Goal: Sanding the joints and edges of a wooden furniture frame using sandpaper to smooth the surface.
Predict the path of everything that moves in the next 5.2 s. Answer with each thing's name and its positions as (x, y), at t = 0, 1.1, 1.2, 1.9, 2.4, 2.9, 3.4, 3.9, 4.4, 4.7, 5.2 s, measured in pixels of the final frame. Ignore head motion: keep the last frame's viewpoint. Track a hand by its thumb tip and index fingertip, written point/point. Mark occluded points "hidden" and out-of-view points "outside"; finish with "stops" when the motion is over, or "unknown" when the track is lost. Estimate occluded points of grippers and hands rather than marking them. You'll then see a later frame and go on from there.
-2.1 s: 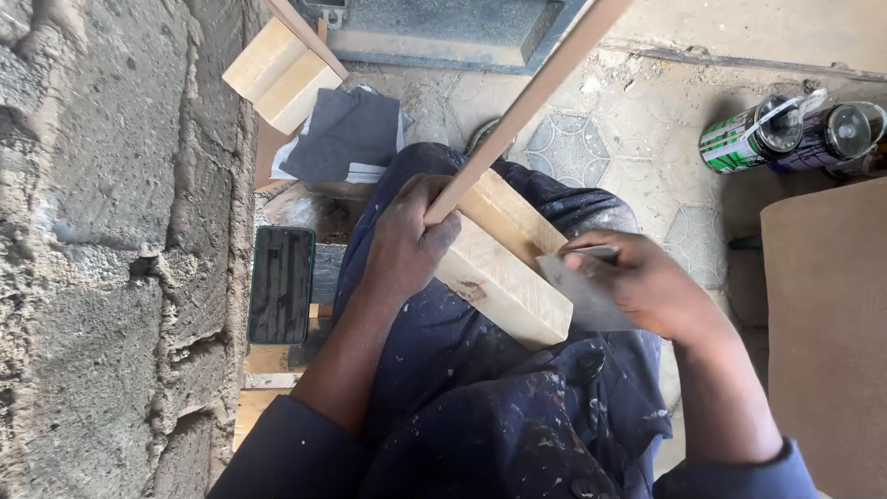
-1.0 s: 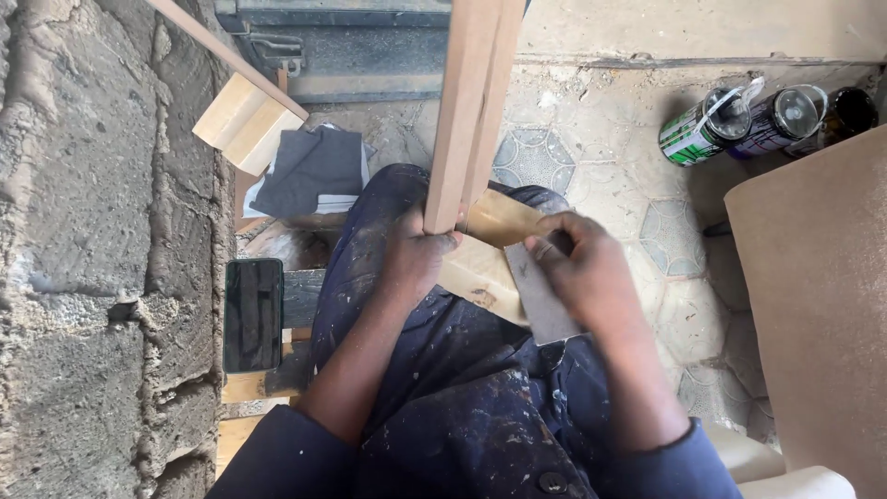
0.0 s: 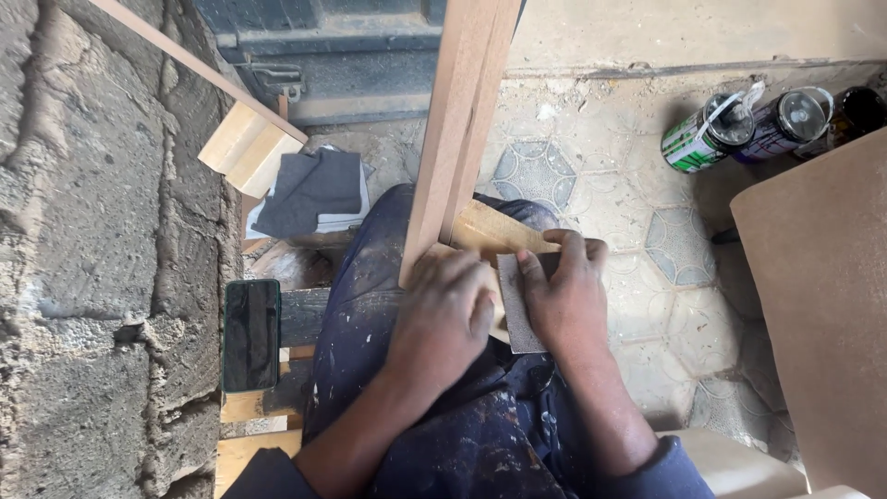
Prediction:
forked wooden frame piece with two blocks: (443, 194) (443, 192) (445, 192) (448, 194) (441, 196) (431, 199) (429, 201) (428, 195) (423, 207) stops
small gray sandpaper piece: (520, 305) (573, 355) (584, 364) (540, 331) (521, 307) (516, 320) (520, 333) (526, 334) (549, 328) (538, 330) (537, 322)
left hand: (486, 290)/(485, 265) (503, 258)/(485, 274) (502, 258)/(484, 279) (506, 243)/(486, 276) (499, 239)/(483, 269) (495, 252)/(474, 262) (486, 246)/(471, 264) (479, 246)/(467, 260) (485, 242)/(470, 249) (485, 243)/(470, 250) (483, 243)/(473, 257)
right hand: (525, 258)/(546, 241) (555, 311)/(568, 315) (551, 321)/(576, 323) (516, 297)/(548, 285) (504, 271)/(532, 264) (501, 282)/(527, 272) (501, 300)/(528, 286) (502, 298)/(536, 287) (531, 357)/(547, 304) (513, 352)/(549, 314) (513, 346)/(548, 314)

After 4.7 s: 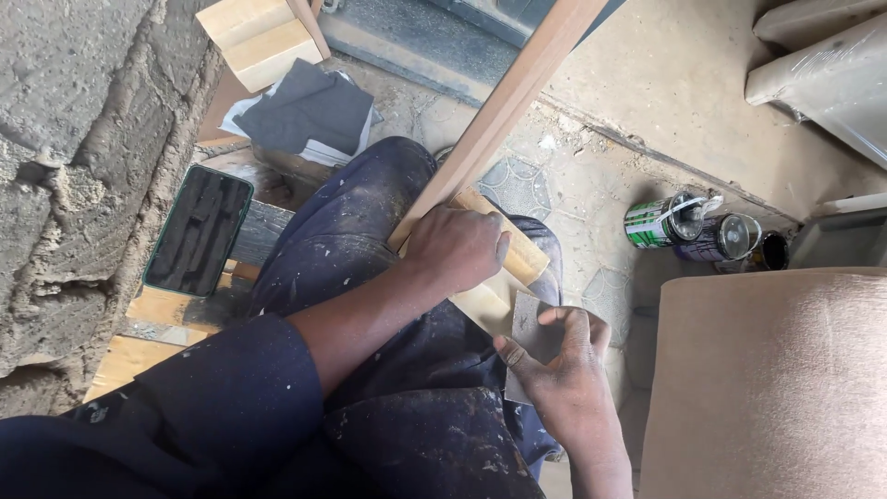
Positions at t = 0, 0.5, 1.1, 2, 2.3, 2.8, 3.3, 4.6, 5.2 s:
forked wooden frame piece with two blocks: (455, 173) (457, 175) (461, 180) (457, 182) (458, 185) (458, 185) (454, 191) (458, 174) (456, 177)
small gray sandpaper piece: (528, 335) (529, 328) (535, 300) (514, 304) (506, 302) (512, 341) (493, 323) (521, 349) (510, 339)
left hand: (502, 236)/(481, 237) (500, 235)/(482, 245) (501, 238)/(486, 248) (484, 232)/(483, 241) (482, 236)/(482, 242) (500, 233)/(483, 236) (500, 236)/(482, 235) (491, 244)/(473, 260) (491, 245)/(467, 262)
right hand: (498, 349)/(542, 324) (499, 343)/(539, 324) (529, 324)/(522, 303) (506, 301)/(500, 279) (515, 268)/(514, 247) (506, 313)/(509, 307) (503, 279)/(484, 261) (506, 302)/(541, 305) (497, 289)/(548, 290)

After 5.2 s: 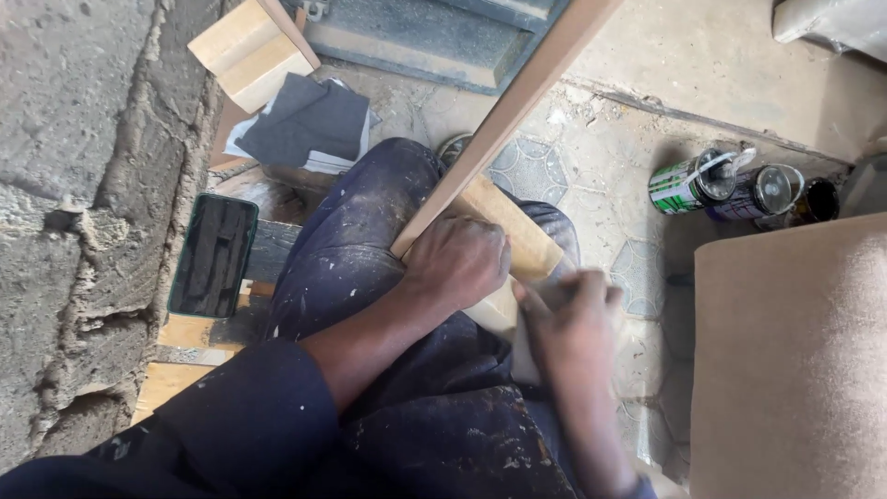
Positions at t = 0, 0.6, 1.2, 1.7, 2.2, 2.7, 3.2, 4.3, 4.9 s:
small gray sandpaper piece: (527, 340) (514, 329) (532, 359) (529, 349) (517, 322) (513, 319) (510, 317) (510, 350) (495, 313)
left hand: (498, 246)/(476, 265) (522, 240)/(480, 266) (528, 238)/(486, 259) (523, 236)/(484, 238) (513, 228)/(493, 220) (525, 228)/(499, 214) (519, 224)/(499, 210) (522, 238)/(496, 195) (526, 231)/(498, 193)
right hand: (509, 291)/(562, 286) (504, 283)/(548, 279) (509, 314)/(555, 314) (512, 317)/(556, 301) (498, 280)/(540, 273) (499, 274)/(536, 269) (502, 271)/(541, 269) (490, 301)/(533, 294) (494, 253)/(530, 251)

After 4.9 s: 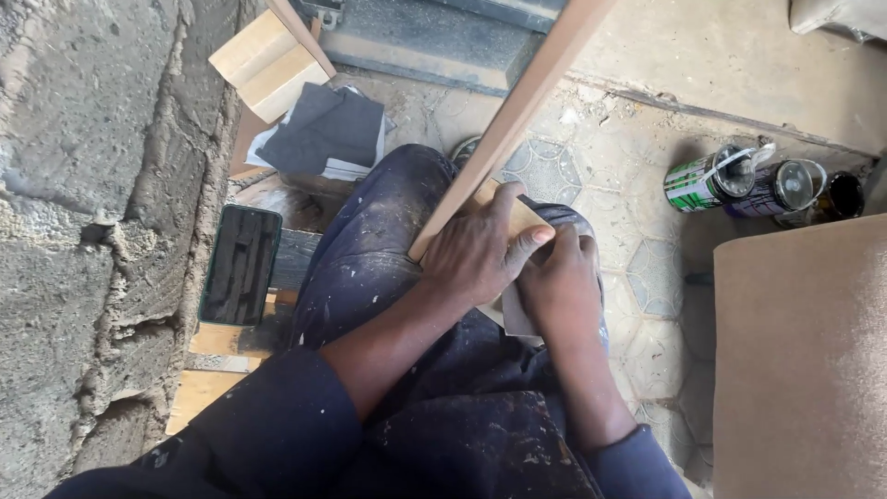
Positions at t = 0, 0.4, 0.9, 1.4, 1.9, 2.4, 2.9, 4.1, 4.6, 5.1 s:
forked wooden frame piece with two blocks: (467, 180) (462, 181) (465, 181) (468, 177) (481, 171) (488, 169) (494, 160) (489, 155) (494, 152) (494, 147)
small gray sandpaper piece: (516, 308) (510, 309) (511, 315) (521, 343) (524, 349) (553, 361) (553, 357) (554, 352) (558, 349) (616, 301)
left hand: (544, 226)/(515, 190) (550, 236)/(511, 186) (552, 238)/(512, 183) (548, 243)/(509, 181) (550, 247)/(508, 162) (533, 239)/(530, 214) (505, 304)/(488, 253) (487, 298)/(500, 261) (504, 313)/(515, 246) (507, 307)/(522, 250)
right hand: (512, 249)/(549, 246) (516, 243)/(545, 243) (517, 261)/(550, 253) (514, 295)/(548, 282) (517, 295)/(551, 291) (530, 311)/(559, 303) (530, 306)/(564, 308) (531, 303)/(558, 294) (537, 306)/(564, 295) (621, 299)/(609, 309)

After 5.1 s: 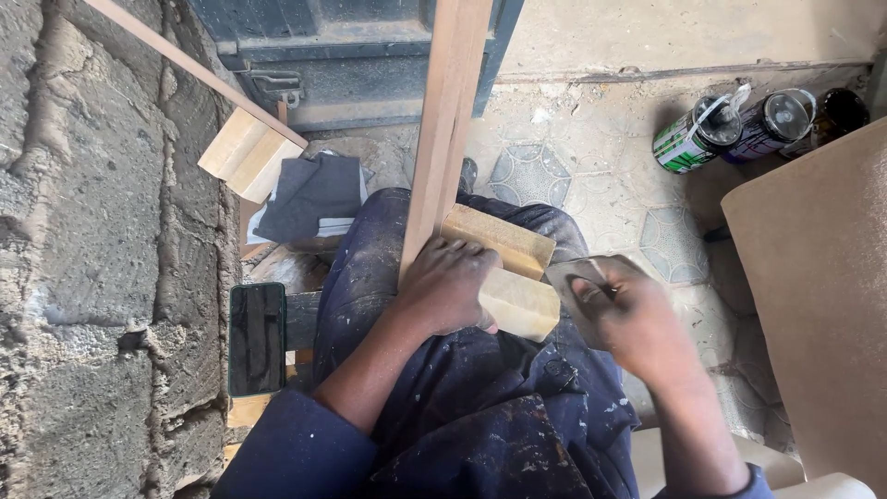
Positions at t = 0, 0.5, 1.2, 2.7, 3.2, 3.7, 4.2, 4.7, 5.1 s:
forked wooden frame piece with two blocks: (435, 180) (432, 186) (429, 184) (461, 164) (557, 152) (511, 154) (480, 167) (550, 179) (593, 201)
small gray sandpaper piece: (578, 294) (573, 292) (550, 266) (562, 282) (565, 294) (545, 297) (534, 307) (564, 326) (588, 308)
left hand: (487, 322)/(489, 264) (500, 320)/(489, 269) (495, 303)/(486, 272) (469, 205)/(470, 192) (490, 157)/(503, 127) (494, 200)/(450, 168) (522, 223)/(499, 232) (539, 277)/(539, 252) (536, 300)/(520, 248)
right hand: (581, 291)/(574, 302) (569, 289)/(546, 276) (533, 264)/(552, 236) (537, 283)/(549, 262) (543, 311)/(542, 269) (531, 309)/(531, 279) (531, 315)/(518, 269) (557, 349)/(538, 296) (576, 333)/(583, 274)

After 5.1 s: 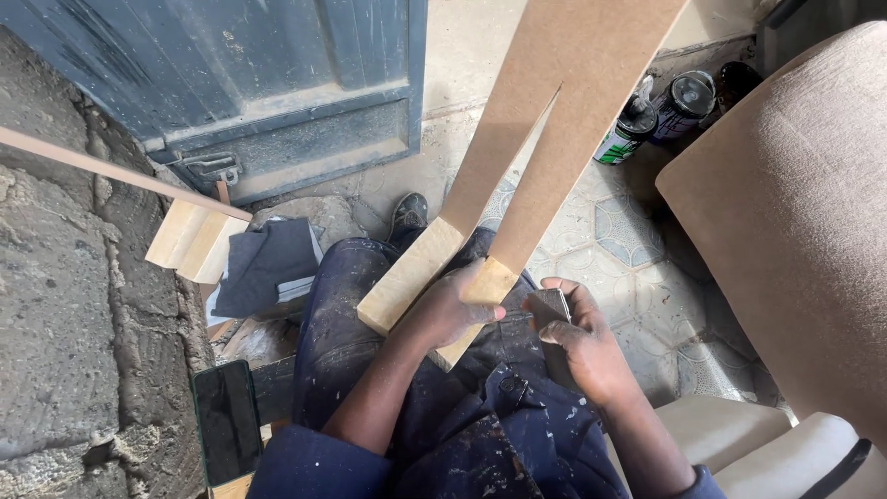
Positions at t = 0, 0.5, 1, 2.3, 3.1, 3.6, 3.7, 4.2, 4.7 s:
small gray sandpaper piece: (550, 312) (505, 307) (516, 300) (531, 308) (499, 357) (523, 303) (513, 315) (512, 349) (505, 341)
left hand: (502, 315)/(479, 266) (475, 295)/(472, 277) (491, 352)/(466, 301) (485, 366)/(469, 306) (507, 360)/(469, 306) (489, 362)/(468, 305) stops
right hand: (543, 340)/(539, 280) (496, 328)/(495, 282) (512, 327)/(504, 281) (535, 327)/(503, 301) (521, 377)/(490, 338) (521, 329)/(504, 293) (509, 341)/(490, 315) (505, 373)/(481, 338) (511, 362)/(492, 314)

